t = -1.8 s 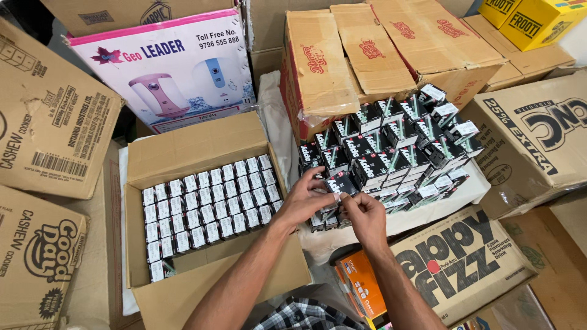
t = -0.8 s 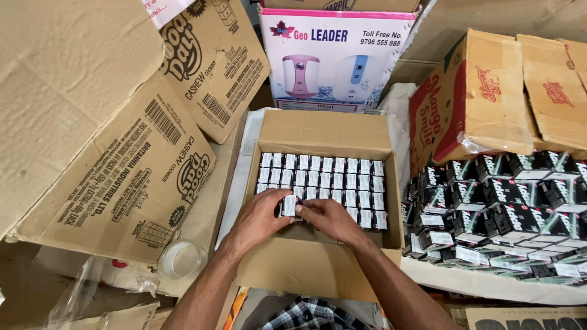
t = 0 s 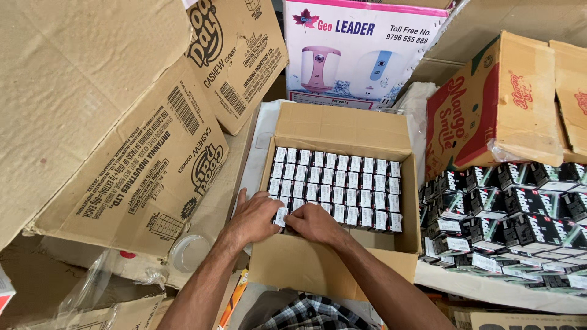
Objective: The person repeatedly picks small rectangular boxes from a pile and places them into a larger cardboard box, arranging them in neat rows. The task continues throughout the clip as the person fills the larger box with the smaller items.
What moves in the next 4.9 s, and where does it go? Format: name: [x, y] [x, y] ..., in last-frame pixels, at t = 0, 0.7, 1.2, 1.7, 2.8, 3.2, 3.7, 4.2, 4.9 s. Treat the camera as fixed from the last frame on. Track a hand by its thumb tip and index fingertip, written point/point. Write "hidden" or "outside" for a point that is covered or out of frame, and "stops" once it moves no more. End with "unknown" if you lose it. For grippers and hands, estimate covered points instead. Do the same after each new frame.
small black Appy drink carton: hidden hidden hidden hidden [511, 231] [515, 231] [520, 232] [498, 237] [356, 204]
left hand: [280, 229]/[282, 209] [276, 222]/[280, 214] [276, 224]/[277, 220] [282, 223]/[285, 210] [478, 252]/[491, 222] [538, 256]/[514, 228] [517, 235]/[497, 215] [499, 245]/[487, 218] [348, 217]/[362, 187]
right hand: [288, 218]/[288, 229] [287, 223]/[290, 232] [289, 225]/[289, 233] [296, 228]/[291, 235] [519, 255]/[537, 244] [540, 261]/[565, 248] [534, 270]/[530, 255] [494, 257]/[509, 241] [362, 226]/[362, 192]

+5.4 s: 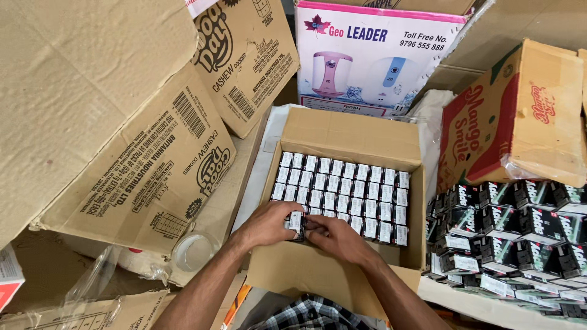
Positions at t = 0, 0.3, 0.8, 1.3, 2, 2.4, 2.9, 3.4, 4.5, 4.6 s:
left hand: [293, 234]/[303, 208] [292, 234]/[302, 210] [292, 230]/[300, 215] [293, 224]/[300, 210] [327, 210]/[336, 178] [405, 225]/[419, 201] [474, 241]/[478, 219] [498, 231]/[488, 208] [501, 230]/[475, 206] [487, 224]/[467, 205]
right hand: [307, 236]/[301, 219] [305, 234]/[300, 216] [303, 237]/[295, 216] [311, 231]/[304, 218] [354, 220]/[358, 192] [439, 244]/[451, 215] [509, 265]/[530, 247] [511, 258]/[528, 239] [482, 242]/[505, 227] [473, 239]/[490, 223]

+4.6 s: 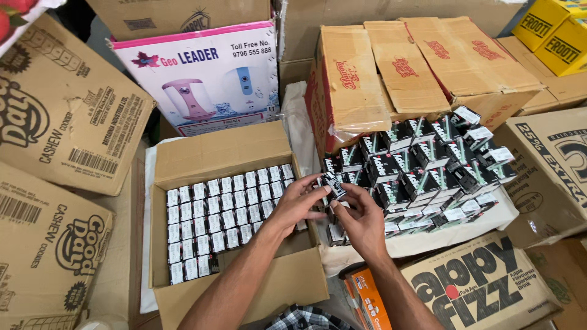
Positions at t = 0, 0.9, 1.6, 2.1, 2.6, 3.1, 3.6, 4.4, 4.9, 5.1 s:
small black Appy drink carton: [334, 188] [213, 246] [209, 258] [214, 261] stops
left hand: [332, 188]/[324, 177] [194, 263]/[199, 234] [202, 270]/[206, 247] [199, 264]/[205, 251] [200, 264]/[206, 252] [201, 262]/[207, 252] [206, 247]/[214, 226] [310, 208]/[303, 183] [337, 181]/[332, 184] [330, 189]/[324, 185]
right hand: [334, 203]/[343, 185] [225, 242]/[219, 234] [210, 255]/[214, 259] [215, 255]/[221, 260] [217, 260]/[224, 265] [221, 263]/[233, 267] [227, 239]/[220, 234] [325, 218]/[344, 198] [327, 213]/[343, 199] [323, 220]/[338, 199]

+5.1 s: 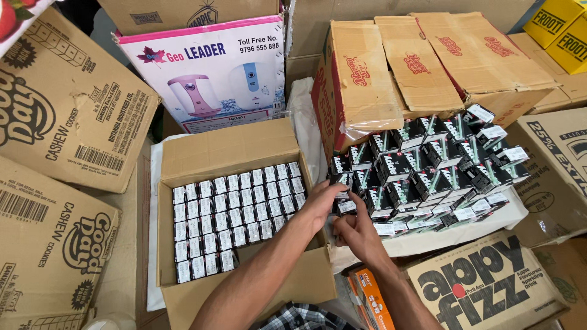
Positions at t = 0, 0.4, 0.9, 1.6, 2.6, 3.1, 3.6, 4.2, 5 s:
small black Appy drink carton: [340, 165] [321, 179] [286, 210] [229, 251] [239, 256] stops
left hand: [340, 187]/[333, 183] [332, 190]/[323, 174] [288, 228]/[283, 199] [224, 266]/[225, 237] [227, 259]/[228, 250] [223, 258]/[226, 250] [223, 256]/[228, 248] [223, 247]/[228, 238] [321, 223]/[328, 214]
right hand: [335, 219]/[348, 197] [315, 232]/[317, 198] [305, 208]/[299, 202] [242, 247]/[239, 239] [234, 255]/[241, 243] [234, 257]/[228, 232] [234, 259]/[226, 225] [244, 253]/[239, 214] [350, 218]/[351, 201]

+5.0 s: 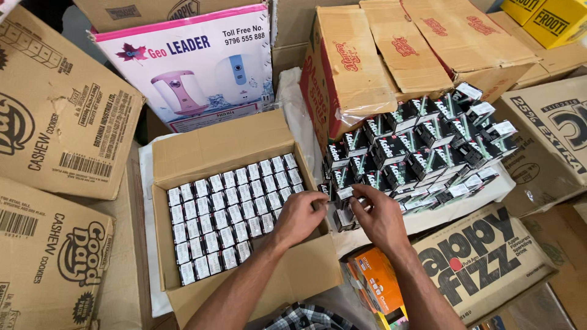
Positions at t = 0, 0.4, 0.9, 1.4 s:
small black Appy drink carton: hidden [360, 207] [361, 207] [348, 198]
left hand: [325, 210]/[331, 200] [354, 215]/[350, 202] [360, 215]/[348, 203] [351, 204]/[335, 195]
right hand: [353, 201]/[352, 186] [370, 218]/[370, 203] [371, 218]/[368, 196] [359, 216]/[367, 187]

